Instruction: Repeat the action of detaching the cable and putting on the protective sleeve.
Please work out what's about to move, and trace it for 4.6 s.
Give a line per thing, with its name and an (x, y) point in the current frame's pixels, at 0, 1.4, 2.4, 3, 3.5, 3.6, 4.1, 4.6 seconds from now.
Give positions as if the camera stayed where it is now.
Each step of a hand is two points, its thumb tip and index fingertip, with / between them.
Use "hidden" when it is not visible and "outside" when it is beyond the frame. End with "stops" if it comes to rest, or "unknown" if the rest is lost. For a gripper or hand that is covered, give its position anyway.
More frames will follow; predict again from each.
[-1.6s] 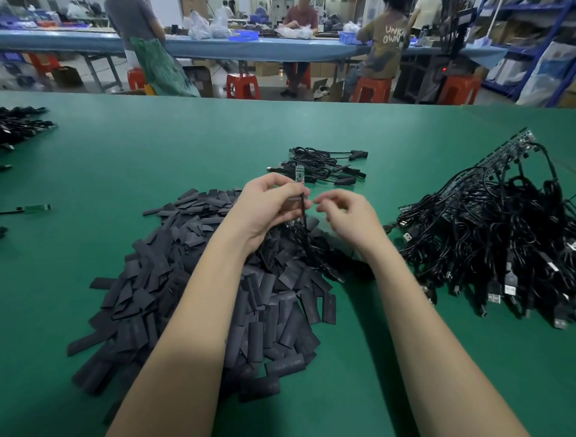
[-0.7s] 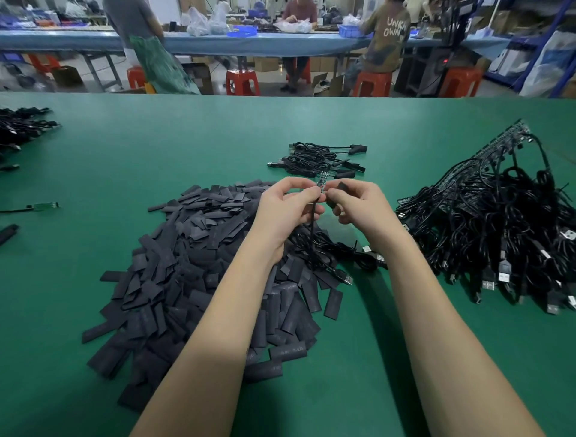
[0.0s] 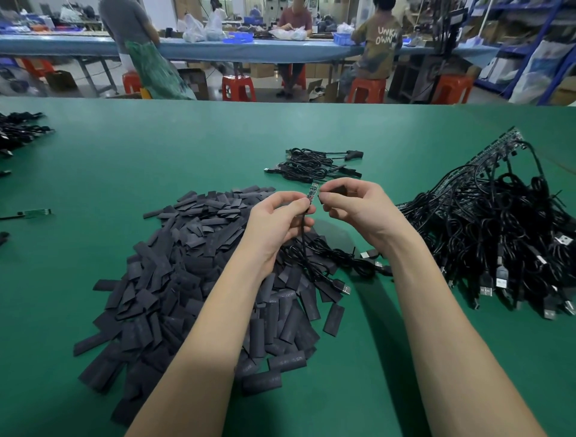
black USB cable with circuit board: (308, 252) (305, 256) (294, 262) (295, 262) (296, 260) (299, 258) stops
flat black protective sleeve: (337, 190) (334, 184) (331, 199) (332, 198) (322, 191) (321, 197) (329, 194) (325, 193)
left hand: (307, 203)/(307, 200) (313, 205)/(312, 204) (302, 219)/(305, 216) (303, 218)/(307, 213) (302, 204)/(293, 201) (307, 208)/(299, 206) (310, 210)/(311, 206) (311, 211)/(309, 207)
right hand: (320, 199)/(322, 192) (333, 187)/(327, 169) (328, 206)/(321, 192) (330, 207)/(324, 194) (315, 201)/(313, 187) (317, 195)/(317, 185) (326, 193)/(322, 188) (318, 201)/(314, 195)

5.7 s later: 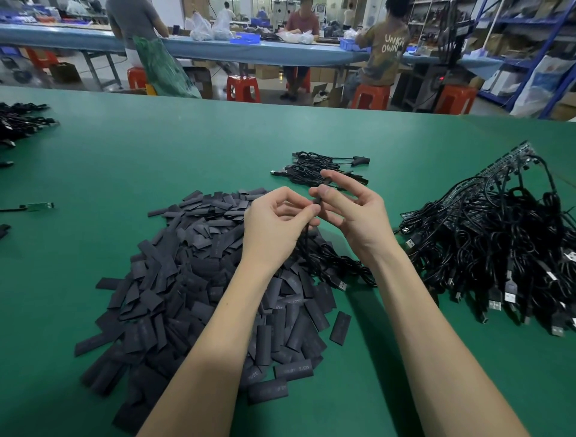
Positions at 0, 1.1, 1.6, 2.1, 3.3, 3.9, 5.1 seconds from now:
black USB cable with circuit board: (311, 250) (335, 163) (324, 178) hidden hidden hidden hidden
black USB cable with circuit board: (346, 266) (346, 266) (346, 266) (346, 266) (341, 250) (343, 254) (328, 252)
flat black protective sleeve: (321, 193) (375, 179) (355, 190) (355, 190) hidden hidden hidden
left hand: (316, 210)/(310, 212) (323, 156)/(321, 150) (321, 193)/(309, 184) (319, 181)/(318, 184) (327, 209)/(321, 206) (328, 211)/(326, 207) (326, 206)/(317, 198)
right hand: (318, 193)/(321, 176) (380, 175)/(375, 185) (347, 204)/(347, 210) (326, 215)/(325, 218) (324, 196)/(322, 199) (326, 196)/(323, 205) (320, 240)/(328, 241)

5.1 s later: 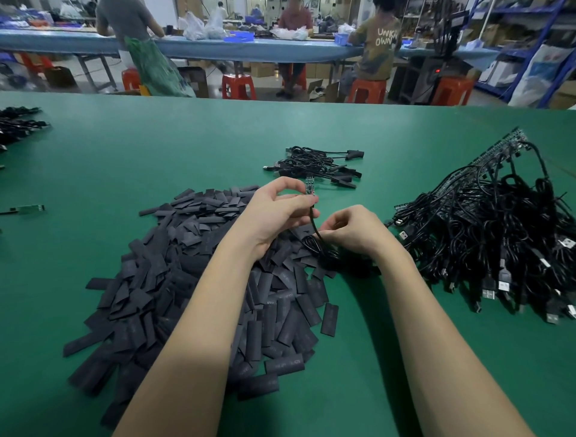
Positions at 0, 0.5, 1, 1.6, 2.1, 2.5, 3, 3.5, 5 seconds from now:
black USB cable with circuit board: (319, 245) (327, 255) (328, 258) (326, 257) (324, 259) (319, 256) (323, 256) (321, 256) (326, 252)
flat black protective sleeve: hidden (328, 186) (338, 176) (336, 177) (333, 195) (324, 196) (341, 186) (334, 187) (332, 180)
left hand: (316, 200)/(307, 191) (321, 207)/(317, 199) (315, 208)/(319, 201) (314, 209)/(320, 203) (311, 218)/(315, 210) (312, 208)/(303, 204) (322, 204)/(323, 197) (321, 202)/(322, 196) (325, 190)/(315, 189)
right hand: (313, 234)/(321, 235) (325, 181)/(321, 181) (338, 178)/(334, 171) (335, 181)/(333, 172) (336, 197)/(328, 187) (326, 198)/(320, 187) (339, 185)/(335, 184) (331, 187)/(326, 187) (330, 178)/(334, 175)

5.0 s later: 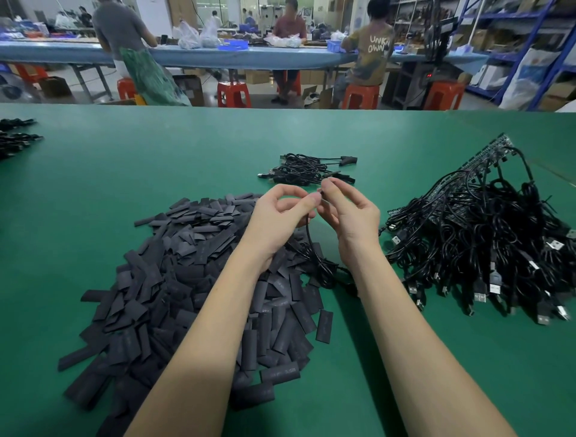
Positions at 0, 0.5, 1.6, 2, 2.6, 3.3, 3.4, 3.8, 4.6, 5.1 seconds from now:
black USB cable with circuit board: (320, 259) (344, 239) (313, 148) (316, 174) (314, 178) hidden hidden hidden hidden hidden
black USB cable with circuit board: (334, 274) (334, 274) (334, 274) (334, 274) (334, 274) (321, 254) (327, 256) (303, 257) (290, 264) (288, 265)
flat black protective sleeve: (324, 188) (353, 177) (345, 176) (331, 190) (335, 191) (334, 195) (334, 195) hidden hidden hidden
left hand: (317, 198)/(308, 198) (348, 225)/(331, 219) (303, 141)/(310, 138) (303, 173)/(304, 166) (311, 179)/(307, 170) (287, 193)/(288, 195) (289, 192)/(287, 193) (300, 198)/(297, 195) (298, 200)/(297, 197) (303, 209)/(300, 202)
right hand: (322, 186)/(326, 183) (359, 173)/(364, 177) (339, 197)/(315, 221) (335, 197)/(314, 220) (322, 210)/(311, 225) (304, 238)/(305, 240) (308, 228)/(307, 232) (301, 220)/(302, 216) (299, 252)/(292, 244) (312, 215)/(315, 210)

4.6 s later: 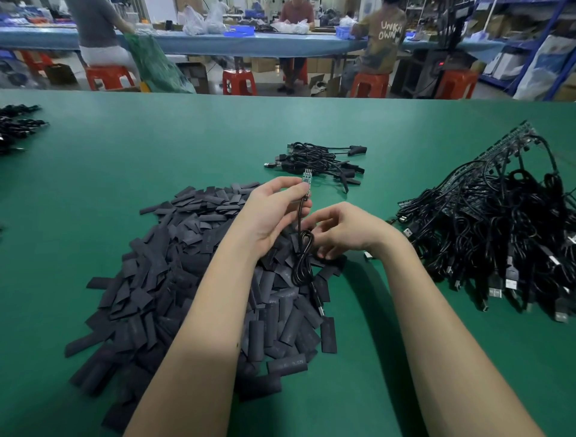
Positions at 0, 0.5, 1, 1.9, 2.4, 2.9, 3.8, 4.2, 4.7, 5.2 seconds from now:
flat black protective sleeve: hidden (322, 207) (333, 175) (338, 177) (340, 186) (328, 191) (329, 194) (326, 193) (323, 190) (320, 191)
left hand: (307, 189)/(306, 185) (312, 198)/(309, 190) (317, 201)/(312, 195) (317, 205)/(316, 198) (316, 213)/(314, 199) (316, 206)/(309, 198) (318, 210)/(316, 204) (316, 208)/(314, 202) stops
right hand: (307, 242)/(300, 234) (321, 204)/(324, 199) (326, 179)/(323, 173) (332, 181)/(331, 175) (339, 189)/(332, 179) (325, 195)/(318, 189) (324, 194)/(320, 197) (321, 192)/(319, 193) (321, 183)/(325, 174) (317, 188)/(321, 179)

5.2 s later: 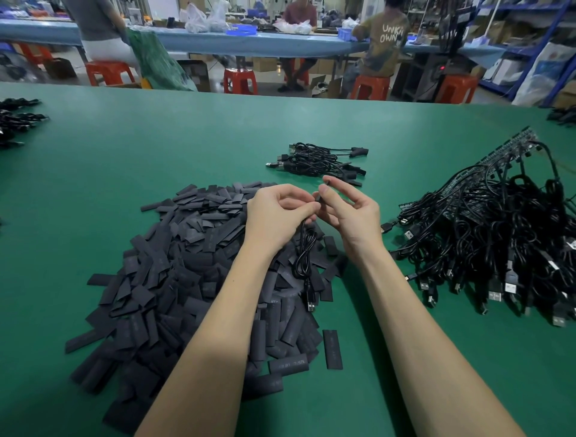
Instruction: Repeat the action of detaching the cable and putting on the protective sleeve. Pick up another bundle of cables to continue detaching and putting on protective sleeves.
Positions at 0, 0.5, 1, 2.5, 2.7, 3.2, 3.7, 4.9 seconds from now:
black USB cable with circuit board: (304, 249) (318, 241) (339, 201) (328, 166) hidden hidden hidden hidden
flat black protective sleeve: (322, 192) (338, 187) (374, 186) hidden hidden hidden hidden hidden
bundle of cables on circuit board strip: (471, 190) (471, 190) (471, 190) (471, 190) (471, 190) (472, 182) (454, 188) (348, 207)
left hand: (318, 207)/(313, 203) (335, 211)/(323, 201) (331, 209)/(331, 201) (385, 196)/(381, 201) (403, 198)/(395, 203) (502, 135)/(487, 132) (490, 155)/(481, 153) (424, 146)/(409, 154)
right hand: (320, 189)/(324, 180) (339, 180)/(344, 175) (385, 177)/(376, 185) (352, 209)/(349, 215) (378, 217)/(359, 213) (410, 198)/(408, 204) (413, 205)/(409, 225) (432, 130)/(409, 148)

